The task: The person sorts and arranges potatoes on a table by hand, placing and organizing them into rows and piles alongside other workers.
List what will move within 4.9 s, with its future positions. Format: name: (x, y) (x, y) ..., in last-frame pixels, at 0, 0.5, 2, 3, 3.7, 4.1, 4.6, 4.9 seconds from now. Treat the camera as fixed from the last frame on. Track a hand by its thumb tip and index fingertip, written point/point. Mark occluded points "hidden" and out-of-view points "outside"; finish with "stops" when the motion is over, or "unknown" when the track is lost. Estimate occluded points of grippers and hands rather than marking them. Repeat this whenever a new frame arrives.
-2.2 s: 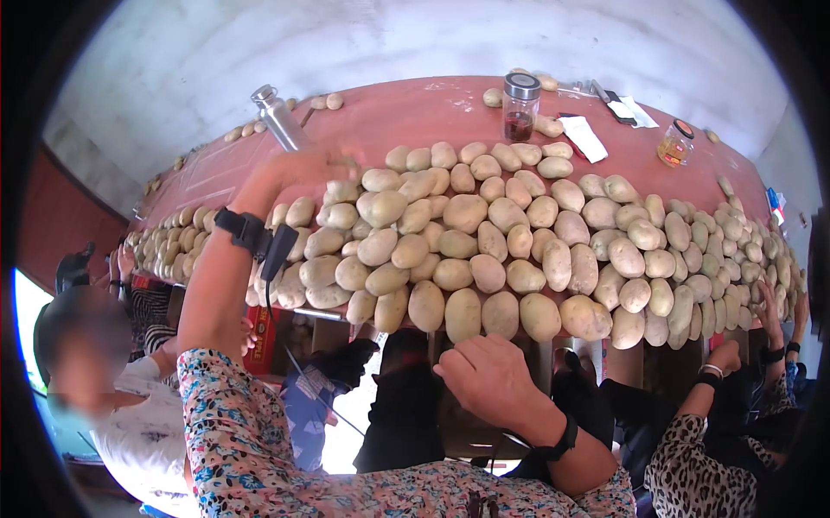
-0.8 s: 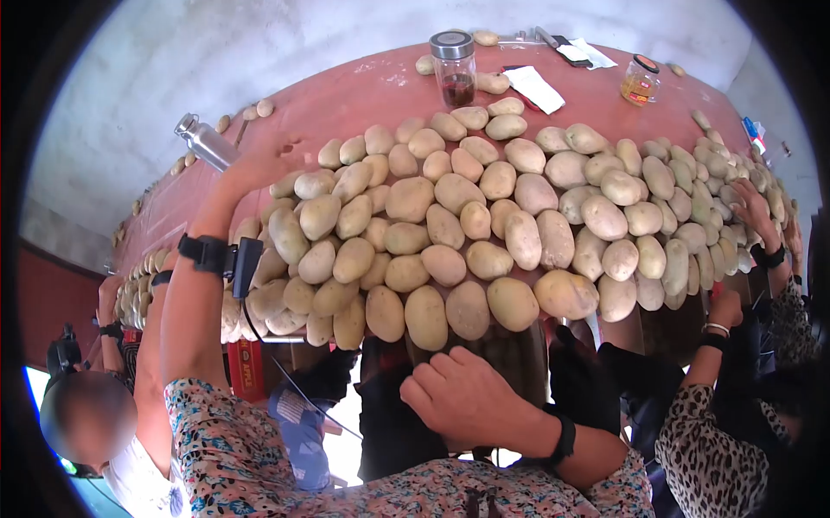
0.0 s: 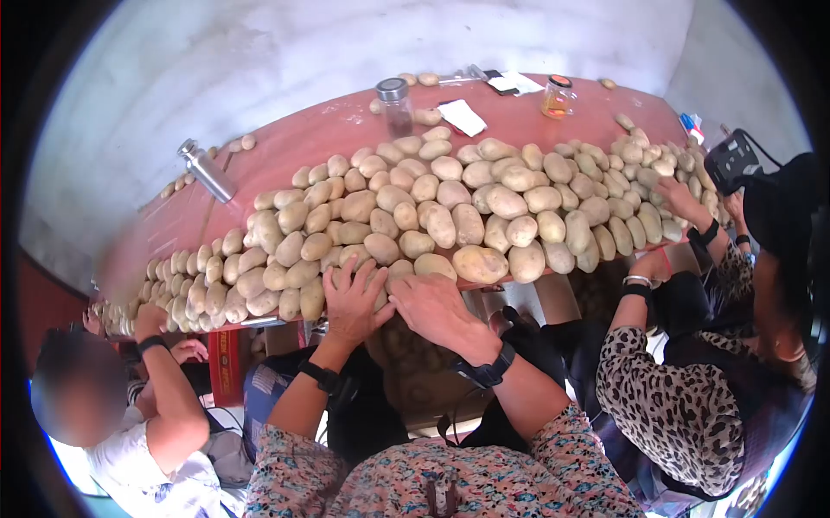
oval yellowish potato: hidden hidden (329, 167) (335, 189) (319, 193) stops
small oval tan potato: hidden (337, 170) (337, 170) (337, 170) (336, 170) (336, 169) (350, 190) (352, 183)
left hand: (393, 300)/(384, 267) (394, 306)/(378, 269) (479, 323)/(492, 330) (488, 342)/(487, 343) (460, 347)/(453, 346) (457, 366)/(460, 355) (458, 384)/(477, 363) (459, 377)/(471, 361)
right hand: (395, 296)/(404, 294) (373, 294)/(371, 301) (325, 151)/(335, 144) (316, 176)/(341, 179) (298, 179)/(284, 173) (298, 161)/(295, 159) (315, 196)/(317, 192) (298, 167)/(301, 161)

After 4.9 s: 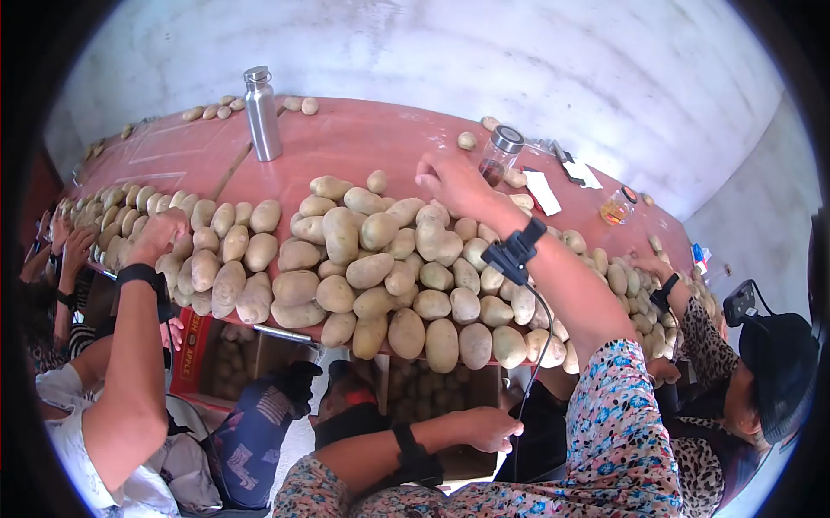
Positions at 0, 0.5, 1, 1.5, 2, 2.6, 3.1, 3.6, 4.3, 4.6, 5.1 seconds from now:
small round tan potato: (376, 181) (376, 186) (400, 179) (409, 211) stops
oval pinkish potato: hidden hidden hidden hidden (444, 193) (458, 239) (425, 259) stops
round pale potato: hidden hidden hidden hidden hidden (460, 207) (460, 207) (439, 211) (463, 224) stops
oblong tan potato: hidden hidden hidden hidden hidden hidden hidden hidden hidden (467, 201) (469, 225)
left hand: (506, 447)/(515, 433) (493, 447)/(489, 437) (488, 440)/(487, 436) (493, 446)/(489, 438) (487, 441)/(482, 437) (485, 443)/(485, 444) (488, 444)/(483, 442) stops
right hand: (419, 180)/(423, 174) (379, 182)/(363, 174) (399, 187)/(387, 168) (439, 183)/(432, 163) (453, 190)/(443, 177) (472, 241)/(472, 217) (477, 208)/(474, 197) (448, 207)/(434, 198) (461, 203)/(458, 187) (474, 199)/(465, 188) (470, 228)/(476, 204)

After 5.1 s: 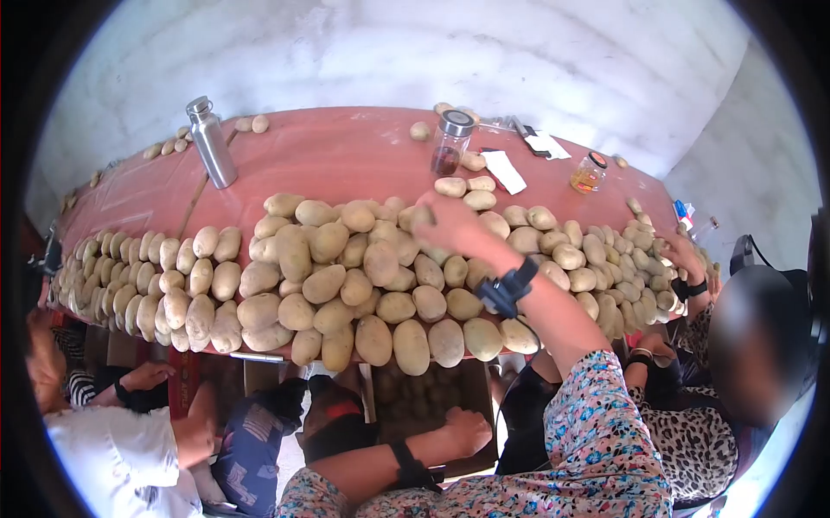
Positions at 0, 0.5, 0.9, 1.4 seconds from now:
oblong tan potato: (424, 219) (410, 250) stops
right hand: (421, 223)/(426, 197) (449, 186)/(455, 177) (448, 187)/(452, 176) (432, 233)/(452, 227)

